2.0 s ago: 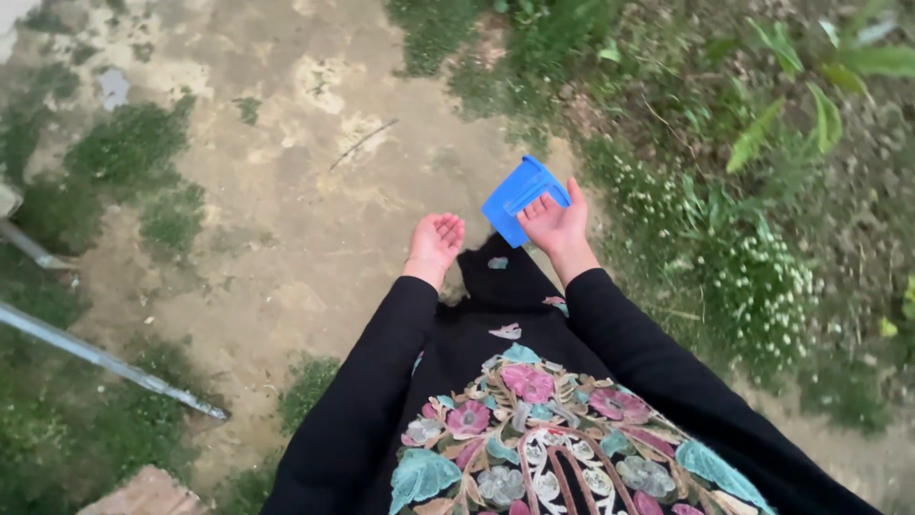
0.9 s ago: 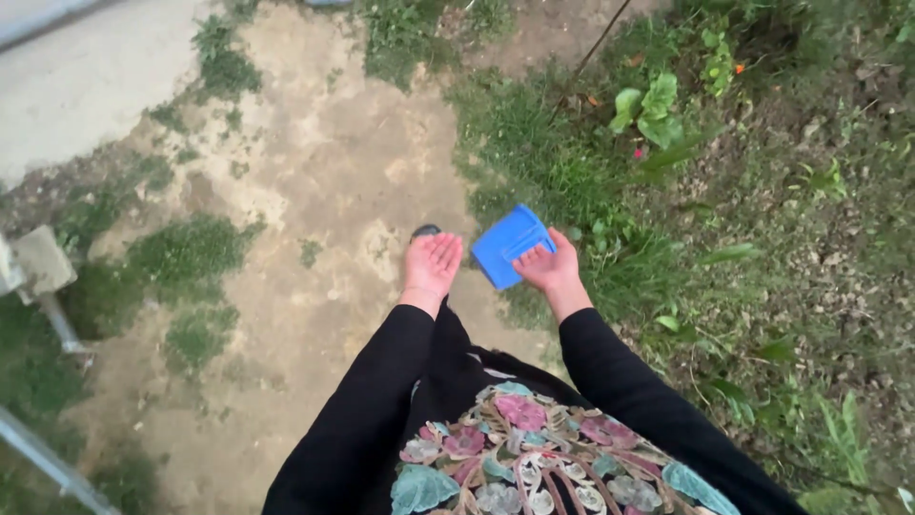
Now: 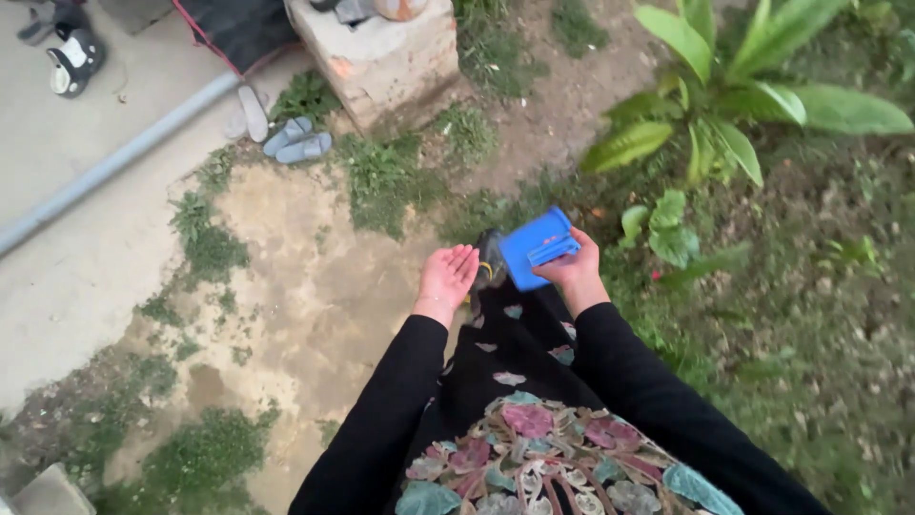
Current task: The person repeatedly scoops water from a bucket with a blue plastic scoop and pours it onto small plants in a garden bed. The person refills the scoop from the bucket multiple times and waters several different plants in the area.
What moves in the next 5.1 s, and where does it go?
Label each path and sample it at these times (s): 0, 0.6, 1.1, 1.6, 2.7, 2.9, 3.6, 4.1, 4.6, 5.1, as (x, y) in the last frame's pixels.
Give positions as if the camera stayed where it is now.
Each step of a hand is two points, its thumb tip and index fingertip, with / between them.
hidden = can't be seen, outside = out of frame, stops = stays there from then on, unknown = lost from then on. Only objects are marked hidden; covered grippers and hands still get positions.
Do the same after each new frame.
blue plastic scoop mug: (539, 249) (545, 46) (576, 25) outside outside outside outside outside outside outside
left hand: (451, 249)/(459, 245) (483, 71)/(491, 73) outside outside outside outside outside outside outside outside
right hand: (574, 227)/(565, 235) (585, 52)/(579, 58) (615, 10)/(606, 26) outside/(657, 1) outside outside outside outside outside outside

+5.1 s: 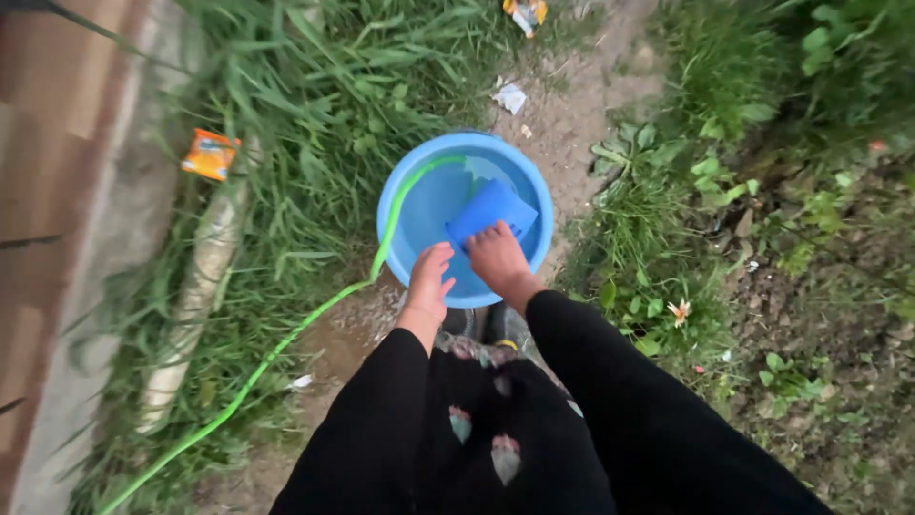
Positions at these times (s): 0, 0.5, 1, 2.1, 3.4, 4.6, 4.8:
blue plastic scoop mug: (490, 216) (470, 226) (499, 223) (895, 476) outside outside outside
left hand: (445, 244)/(446, 241) (436, 250)/(439, 247) (449, 211)/(440, 219) (538, 182)/(497, 221) outside outside outside
right hand: (475, 259)/(476, 248) (450, 245)/(470, 240) (533, 244)/(539, 246) outside outside outside outside

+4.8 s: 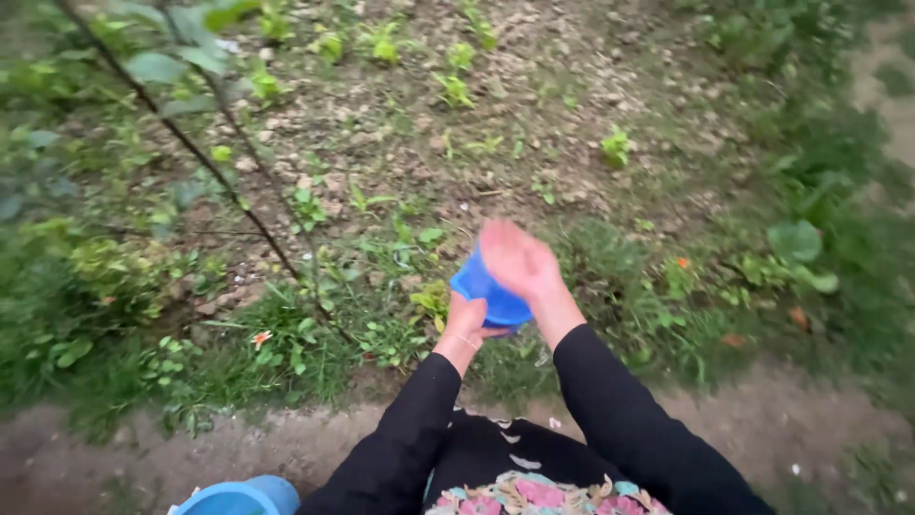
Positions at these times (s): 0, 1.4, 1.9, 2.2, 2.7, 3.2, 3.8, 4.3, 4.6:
blue plastic scoop mug: (495, 288) (401, 203) (410, 220) (416, 204) (402, 215) (431, 233) (470, 237) (518, 240) (511, 244)
left hand: (495, 294)/(483, 273) (396, 209)/(386, 196) (416, 220)/(400, 205) (402, 205)/(397, 197) (400, 223)/(390, 203) (431, 243)/(420, 222) (465, 241)/(455, 230) (500, 254)/(502, 227) (508, 243)/(502, 222)
right hand: (514, 244)/(507, 236) (412, 129)/(404, 121) (408, 182)/(412, 182) (436, 195)/(430, 194) (396, 145)/(391, 145) (440, 202)/(434, 202) (490, 244)/(493, 247) (524, 250)/(520, 247) (557, 173)/(556, 164)

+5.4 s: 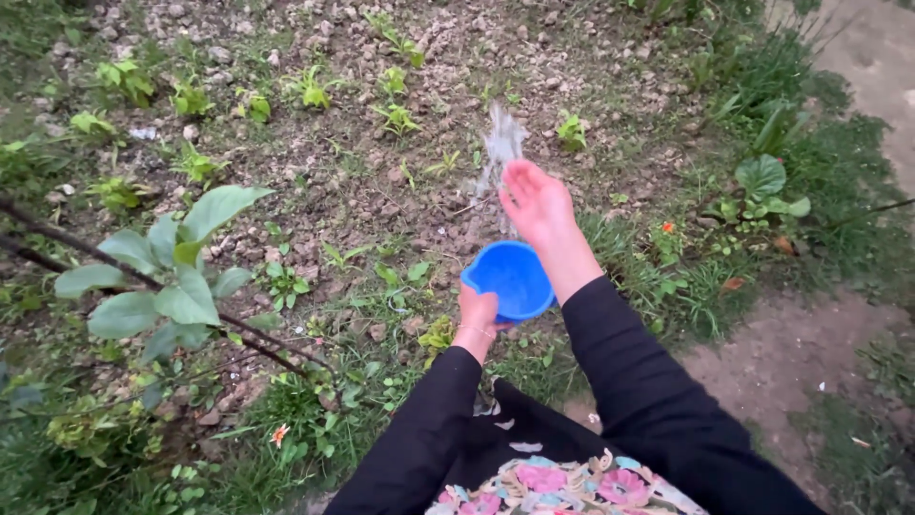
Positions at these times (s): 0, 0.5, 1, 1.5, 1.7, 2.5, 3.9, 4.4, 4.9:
blue plastic scoop mug: (509, 282) (512, 286) (543, 298) (624, 330) (659, 335) (809, 353) outside outside outside
left hand: (494, 293)/(480, 268) (506, 294)/(491, 273) (534, 307)/(519, 283) (614, 346)/(601, 313) (644, 348)/(624, 313) (781, 363)/(760, 330) (892, 212)/(884, 222) (828, 199)/(837, 215) (831, 190)/(849, 209)
right hand: (528, 171)/(520, 169) (521, 262)/(519, 261) (570, 268)/(564, 262) (626, 311)/(625, 305) (702, 264)/(695, 258) (852, 367)/(848, 377) outside outside outside

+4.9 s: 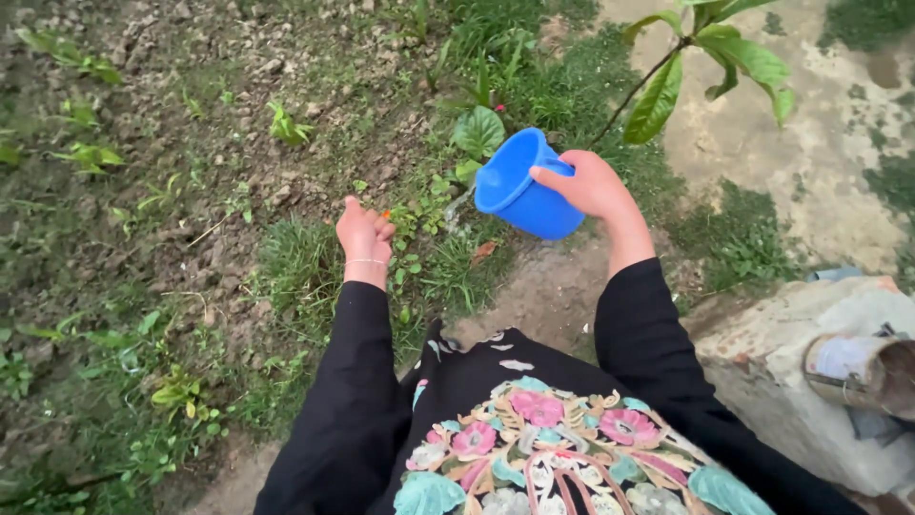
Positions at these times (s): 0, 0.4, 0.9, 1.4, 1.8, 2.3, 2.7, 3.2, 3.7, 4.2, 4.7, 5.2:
blue plastic scoop mug: (529, 185) (530, 179) (503, 175) (498, 172) (501, 169) (499, 158) (498, 152) (494, 151) (493, 143) (484, 140) stops
left hand: (343, 195)/(354, 217) (341, 217)/(346, 238) (341, 223)/(339, 244) (344, 224)/(341, 245) (348, 226)/(345, 245) (356, 223)/(352, 242) (358, 222)/(354, 241) (355, 225)/(351, 245) (352, 224)/(348, 244) (339, 228)/(336, 247) (335, 235)/(333, 255) (336, 234)/(335, 256)
right hand: (534, 179)/(555, 184) (530, 169)/(548, 184) (506, 174)/(522, 181) (498, 177)/(511, 175) (501, 178)/(514, 169) (500, 173)/(512, 163) (499, 170)/(512, 160) (492, 176)/(502, 164) (491, 173)/(501, 159) (484, 174)/(493, 157) stops

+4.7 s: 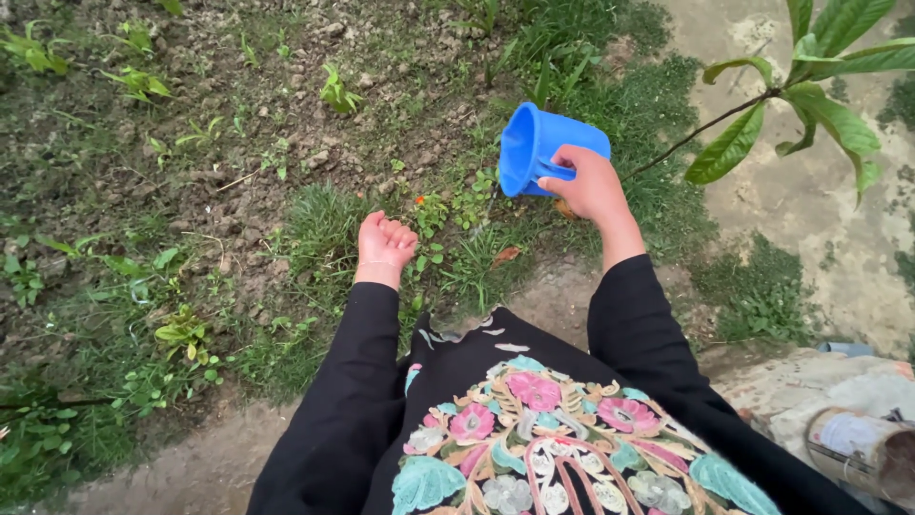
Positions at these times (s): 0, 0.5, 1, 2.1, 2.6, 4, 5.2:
blue plastic scoop mug: (550, 150) (554, 148) (552, 140) (548, 128) (556, 121) (591, 54) (538, 253)
left hand: (379, 211)/(375, 231) (380, 211)/(376, 232) (379, 214)/(374, 234) (378, 213)/(373, 232) (378, 211)/(374, 231) (388, 192)/(387, 215) (462, 222)/(470, 226)
right hand: (544, 188)/(554, 170) (543, 185)/(554, 168) (539, 179)/(552, 164) (533, 176)/(546, 158) (539, 174)/(552, 156) (538, 139)/(556, 130) (574, 243)/(570, 242)

